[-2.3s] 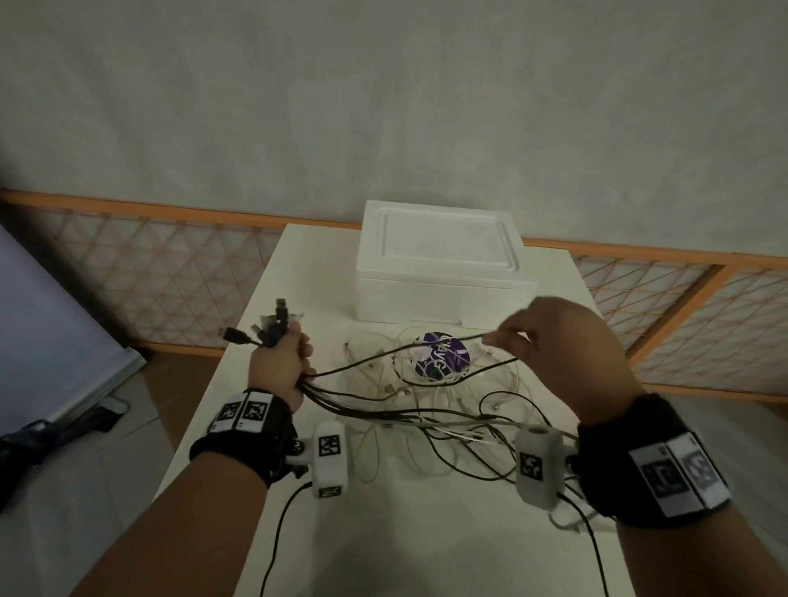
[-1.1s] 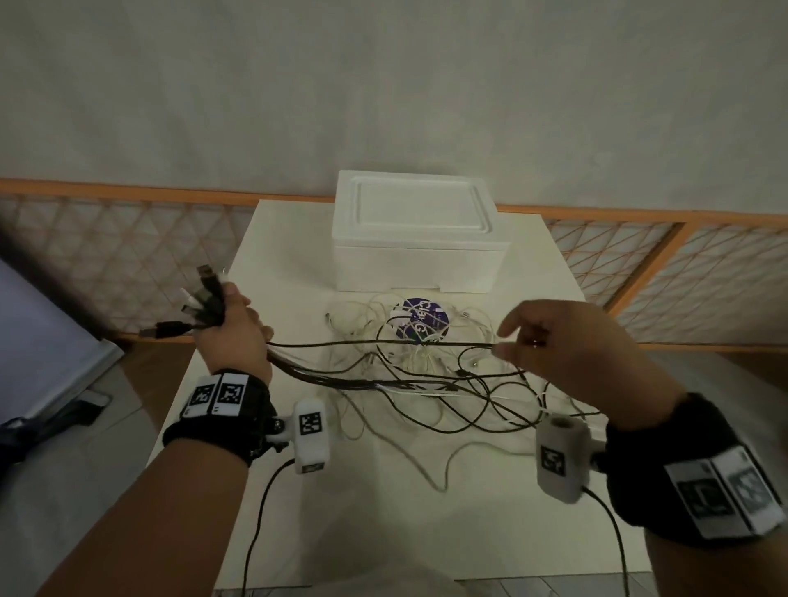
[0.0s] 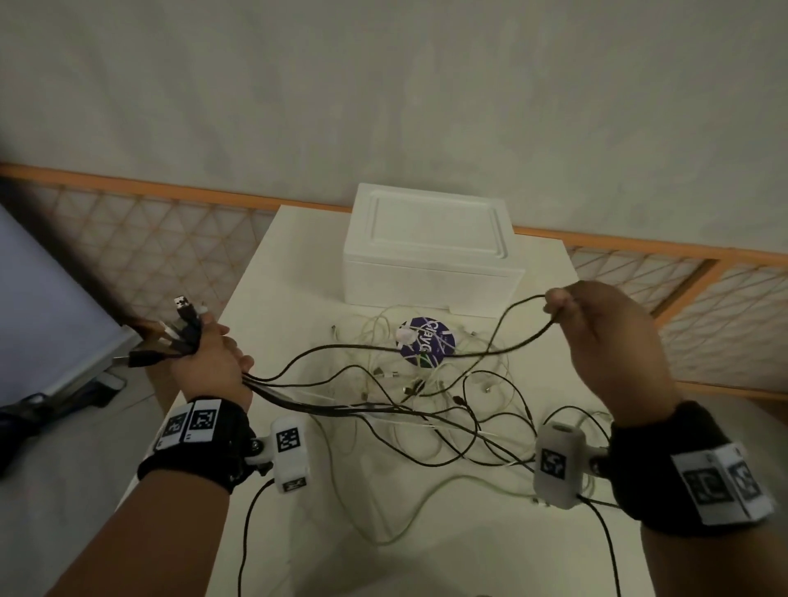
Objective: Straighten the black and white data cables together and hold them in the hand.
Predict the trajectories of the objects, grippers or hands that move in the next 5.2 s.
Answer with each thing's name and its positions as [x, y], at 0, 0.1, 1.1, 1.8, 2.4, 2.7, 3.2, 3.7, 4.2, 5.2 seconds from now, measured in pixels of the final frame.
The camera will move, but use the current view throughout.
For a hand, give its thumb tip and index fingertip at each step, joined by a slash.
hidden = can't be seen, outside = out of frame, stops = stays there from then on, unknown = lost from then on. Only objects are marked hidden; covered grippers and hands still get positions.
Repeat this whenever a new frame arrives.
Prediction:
bundle of black and white data cables: [332, 409] [334, 413] [333, 435] [337, 399] [407, 458] [417, 504] [402, 512] [404, 481] [405, 460] [399, 497]
white data cable: hidden hidden hidden hidden hidden hidden hidden [411, 409] [439, 372] [440, 381]
left hand: [208, 312]/[225, 334] [216, 310]/[231, 332] [280, 309]/[287, 333] [204, 273]/[204, 317] [295, 374]/[288, 401] [319, 404]/[315, 423] [336, 408]/[331, 425] [391, 385]/[398, 381] [326, 376]/[336, 373] [409, 387]/[415, 405]
right hand: [555, 287]/[555, 313] [562, 286]/[568, 301] [593, 327]/[604, 290] [457, 436]/[450, 430] [512, 478]/[536, 469] [498, 435]/[505, 422] [476, 384]/[481, 391] [414, 417]/[399, 400] [557, 362]/[559, 371] [448, 387]/[454, 384]

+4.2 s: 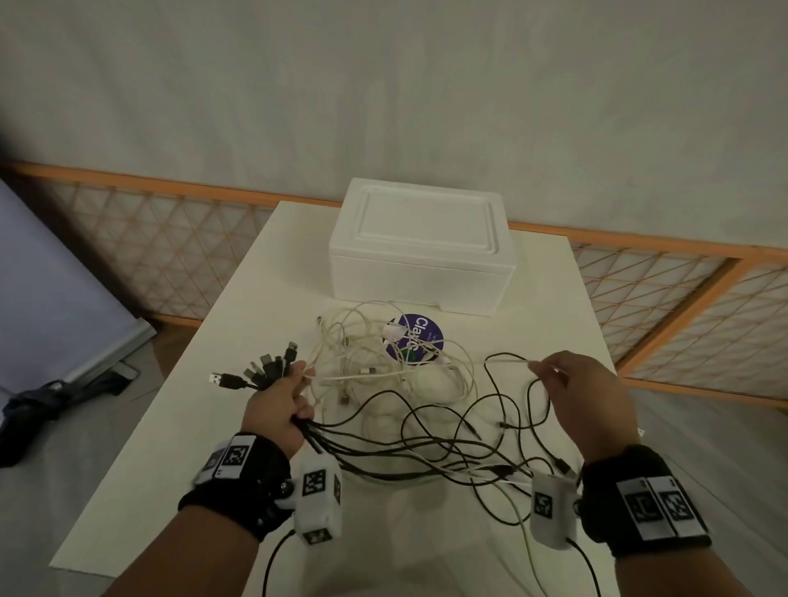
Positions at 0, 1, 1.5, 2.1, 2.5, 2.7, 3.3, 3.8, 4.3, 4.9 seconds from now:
bundle of black and white data cables: [376, 458] [353, 495] [341, 478] [306, 463] [299, 460] [305, 454] [293, 439] [263, 456] [292, 427] [384, 440]
white data cable: [412, 369] [404, 378] [384, 371] [334, 362] [339, 365] [343, 360] [315, 379] [355, 361] [398, 352] [516, 322]
left hand: [299, 370]/[309, 367] [372, 383]/[379, 401] [362, 381]/[379, 378] [350, 386]/[342, 392] [336, 376]/[328, 368] [344, 379]/[336, 363] [300, 346]/[268, 357] [190, 345]/[164, 364] [340, 349]/[341, 334] [367, 339]/[361, 353]
right hand: [535, 362]/[539, 372] [411, 384]/[418, 381] [384, 363]/[390, 366] [318, 359]/[326, 361] [319, 360]/[334, 362] [319, 358]/[332, 358] [328, 379]/[327, 384] [499, 326]/[499, 337] [346, 332]/[340, 325] [569, 243]/[540, 230]

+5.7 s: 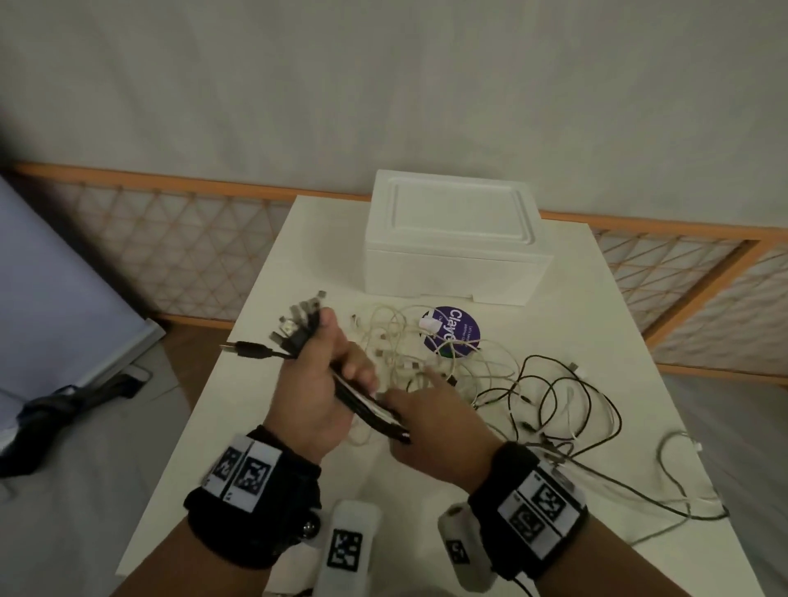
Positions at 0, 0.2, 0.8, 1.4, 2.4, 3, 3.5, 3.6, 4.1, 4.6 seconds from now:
bundle of black and white data cables: [363, 406] [366, 399] [359, 370] [411, 386] [433, 419] [504, 422] [476, 494] [482, 497] [431, 485] [472, 504]
left hand: [324, 309]/[332, 357] [228, 296]/[243, 348] [207, 281]/[210, 327] [254, 336]/[236, 365] [257, 345]/[272, 388] [305, 368]/[288, 414] [348, 408]/[314, 443] [350, 407]/[317, 443] [348, 361]/[370, 387] [370, 401]/[334, 436]
right hand: [398, 432]/[384, 408] [449, 403]/[439, 400] [467, 360]/[458, 359] [546, 371]/[532, 353] [568, 414]/[590, 423] [697, 366]/[715, 388] [644, 506]/[630, 464] [622, 501]/[605, 435] [488, 483]/[486, 472] [552, 445]/[582, 420]

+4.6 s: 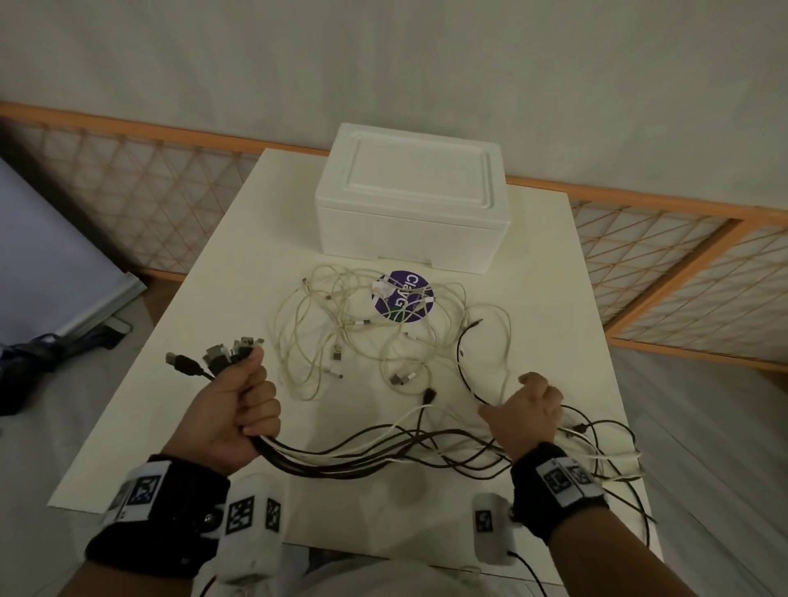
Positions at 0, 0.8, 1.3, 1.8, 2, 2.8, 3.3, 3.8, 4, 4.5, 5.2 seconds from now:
bundle of black and white data cables: [363, 458] [358, 436] [357, 406] [329, 394] [316, 391] [290, 422] [306, 444] [334, 442] [335, 447] [312, 399] [370, 466]
white data cable: [507, 345] [424, 284] [399, 349] [337, 297] [320, 307] [376, 337] [400, 294] [482, 301] [534, 365] hidden hidden
left hand: [261, 355]/[236, 388] [343, 332]/[364, 345] [298, 312]/[312, 316] [316, 296]/[331, 292] [288, 284]/[311, 290] [250, 311]/[242, 326] [259, 345]/[267, 355] [209, 370]/[218, 376] [211, 363]/[226, 372] [290, 298]/[289, 343] [260, 387]/[253, 415]
right hand: [484, 410]/[517, 388] [401, 298]/[388, 308] [464, 331]/[458, 333] [324, 324]/[321, 290] [320, 301]/[310, 310] [381, 323]/[380, 329] [422, 266]/[426, 268] [605, 197]/[598, 248] [570, 314]/[598, 295] [313, 443]/[309, 374] [510, 467]/[487, 431]

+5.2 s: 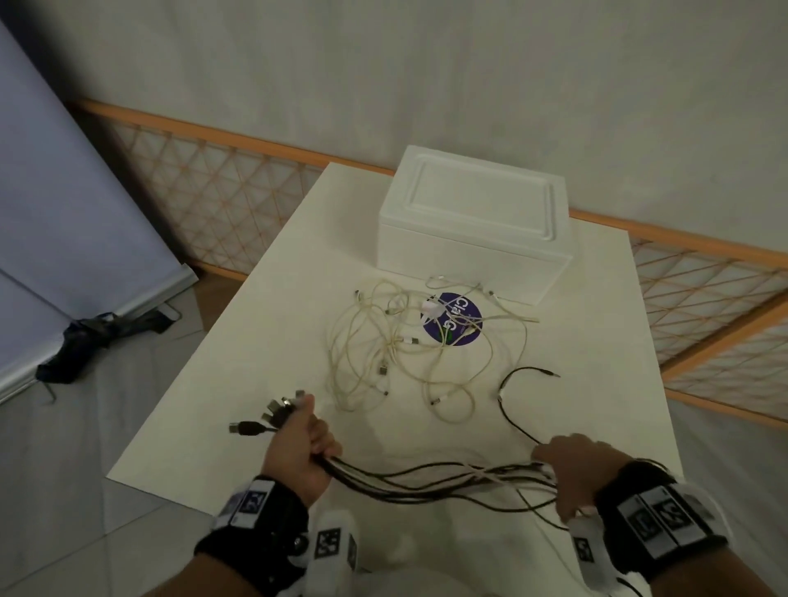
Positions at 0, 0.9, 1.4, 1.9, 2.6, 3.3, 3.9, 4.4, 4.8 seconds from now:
bundle of black and white data cables: [412, 489] [367, 419] [400, 384] [375, 395] [367, 422] [378, 405] [383, 426] [382, 409] [389, 424]
white data cable: hidden [394, 344] [404, 297] [392, 350] [386, 327] [334, 349] [462, 299] hidden hidden
left hand: [313, 393]/[306, 421] [359, 339]/[350, 356] [414, 307]/[417, 308] [343, 291]/[343, 299] [386, 343]/[380, 334] [388, 302]/[399, 306] [373, 305]/[365, 329] [402, 324]/[381, 356] [284, 323]/[278, 359]
right hand: [557, 514]/[532, 471] [397, 349]/[395, 348] [403, 279]/[403, 279] [443, 363]/[433, 366] [397, 313]/[397, 299] [394, 359]/[377, 312] [490, 256]/[475, 251] [374, 425]/[394, 348] [494, 445]/[497, 435]

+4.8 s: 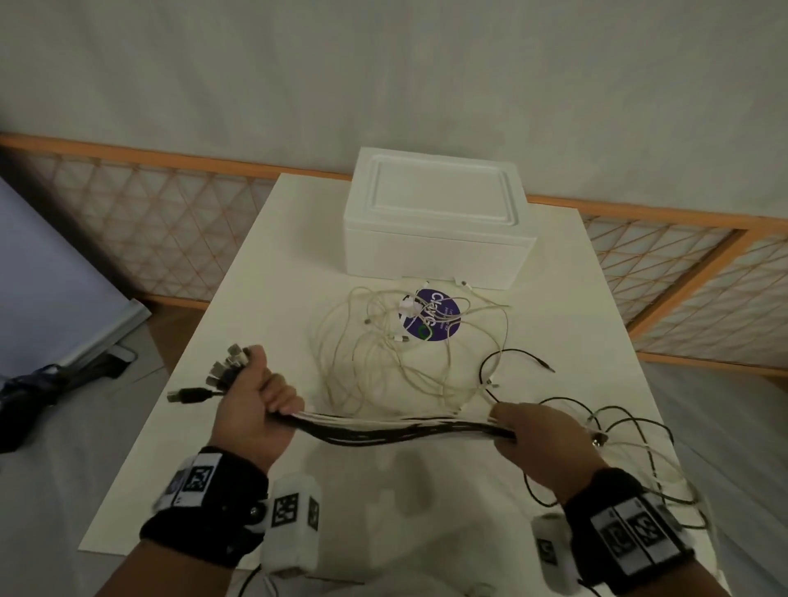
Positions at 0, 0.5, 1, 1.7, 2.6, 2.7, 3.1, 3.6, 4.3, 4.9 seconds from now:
bundle of black and white data cables: [388, 431] [388, 480] [379, 424] [382, 383] [366, 393] [366, 390] [362, 379] [360, 375] [353, 352] [362, 385]
white data cable: hidden [430, 386] [385, 347] [378, 329] [371, 303] [364, 319] [351, 309] [344, 308] [349, 277] [417, 280]
left hand: [261, 344]/[260, 383] [328, 383]/[312, 407] [378, 348]/[372, 337] [370, 282]/[369, 300] [375, 324]/[367, 311] [372, 326]/[373, 316] [367, 300]/[364, 291] [360, 283]/[356, 282] [322, 236]/[329, 248] [367, 293]/[369, 265]
right hand: [494, 432]/[495, 422] [439, 388]/[438, 382] [401, 341]/[388, 339] [370, 349]/[364, 319] [379, 295]/[373, 294] [369, 302]/[365, 298] [354, 298]/[363, 288] [373, 305]/[366, 304] [383, 292]/[380, 273] [404, 240]/[394, 242]

